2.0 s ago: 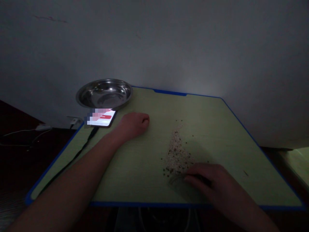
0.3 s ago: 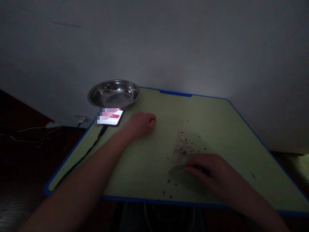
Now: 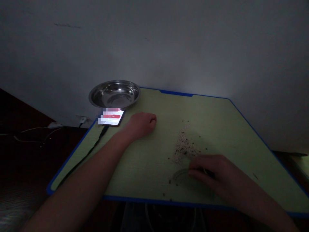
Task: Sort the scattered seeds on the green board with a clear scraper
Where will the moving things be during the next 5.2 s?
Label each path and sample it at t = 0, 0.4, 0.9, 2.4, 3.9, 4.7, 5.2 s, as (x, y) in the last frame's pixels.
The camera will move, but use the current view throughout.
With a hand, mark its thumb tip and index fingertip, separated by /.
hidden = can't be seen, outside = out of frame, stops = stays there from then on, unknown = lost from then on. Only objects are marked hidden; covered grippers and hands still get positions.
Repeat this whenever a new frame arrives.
clear plastic protractor scraper: (190, 179) (190, 185) (186, 177) (168, 180) (214, 127) (200, 129) (196, 140)
pile of mixed seeds: (184, 149) (184, 149) (184, 149) (184, 149) (184, 149) (188, 136) (188, 140)
right hand: (188, 173)/(190, 180) (189, 179)/(188, 186) (186, 169)/(186, 177) (171, 173)/(173, 179) (217, 122)/(214, 125) (203, 122)/(198, 123) (200, 133)/(194, 135)

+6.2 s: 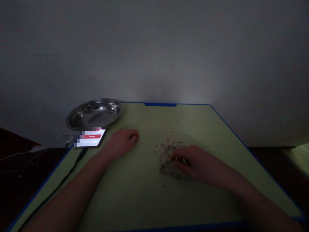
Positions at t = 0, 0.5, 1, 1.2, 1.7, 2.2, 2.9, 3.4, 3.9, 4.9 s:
clear plastic protractor scraper: (175, 170) (178, 166) (183, 162) (181, 166) (177, 179) (184, 164) (183, 186) (209, 193) (217, 200) (198, 217)
right hand: (177, 163)/(172, 165) (179, 157)/(176, 160) (183, 154)/(179, 157) (182, 160)/(179, 163) (180, 172)/(176, 174) (184, 157)/(181, 160) (187, 176)/(183, 181) (207, 184)/(207, 191) (215, 194)/(211, 198) (200, 206)/(193, 207)

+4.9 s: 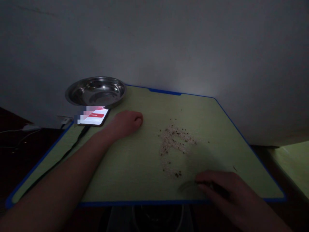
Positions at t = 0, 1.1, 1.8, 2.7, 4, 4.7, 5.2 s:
clear plastic protractor scraper: (196, 192) (199, 182) (197, 188) (194, 195) (195, 197) (196, 183) (196, 187)
right hand: (200, 184)/(192, 185) (201, 173)/(195, 174) (201, 182)/(193, 180) (197, 185)/(190, 183) (200, 192)/(191, 191) (200, 175)/(193, 173) (199, 180)/(192, 178)

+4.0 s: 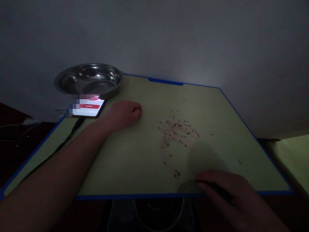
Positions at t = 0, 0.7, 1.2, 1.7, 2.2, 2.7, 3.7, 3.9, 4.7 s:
clear plastic protractor scraper: (196, 191) (198, 176) (197, 181) (197, 188) (194, 191) (193, 173) (183, 185) (181, 170) (188, 144)
right hand: (202, 186)/(193, 184) (202, 168)/(195, 166) (201, 173)/(193, 171) (201, 181)/(193, 179) (199, 185)/(191, 184) (198, 166)/(191, 164) (188, 177)/(180, 177) (186, 161)/(180, 160) (189, 137)/(187, 139)

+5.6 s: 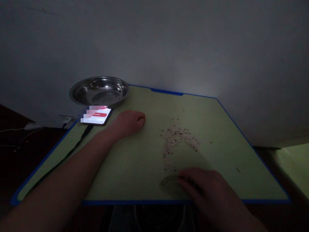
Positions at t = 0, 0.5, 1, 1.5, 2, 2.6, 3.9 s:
clear plastic protractor scraper: (176, 187) (198, 153) (172, 149) (169, 182) (189, 159) (174, 187) (190, 182)
pile of mixed seeds: (177, 140) (175, 139) (170, 136) (178, 138) stops
right hand: (182, 180)/(177, 183) (200, 146)/(197, 148) (171, 141)/(172, 145) (172, 173)/(171, 179) (189, 152)/(188, 156) (177, 176)/(176, 183) (191, 174)/(190, 180)

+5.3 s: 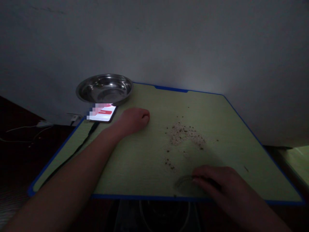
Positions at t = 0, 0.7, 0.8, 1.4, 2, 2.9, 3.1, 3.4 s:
clear plastic protractor scraper: (191, 187) (196, 175) (195, 172) (189, 180) (194, 181) (187, 185) (197, 183) (191, 181)
right hand: (194, 179)/(190, 185) (197, 166)/(193, 169) (199, 163)/(195, 166) (196, 174)/(190, 176) (196, 173)/(191, 177) (192, 176)/(186, 181) (197, 175)/(192, 179) (194, 174)/(188, 178)

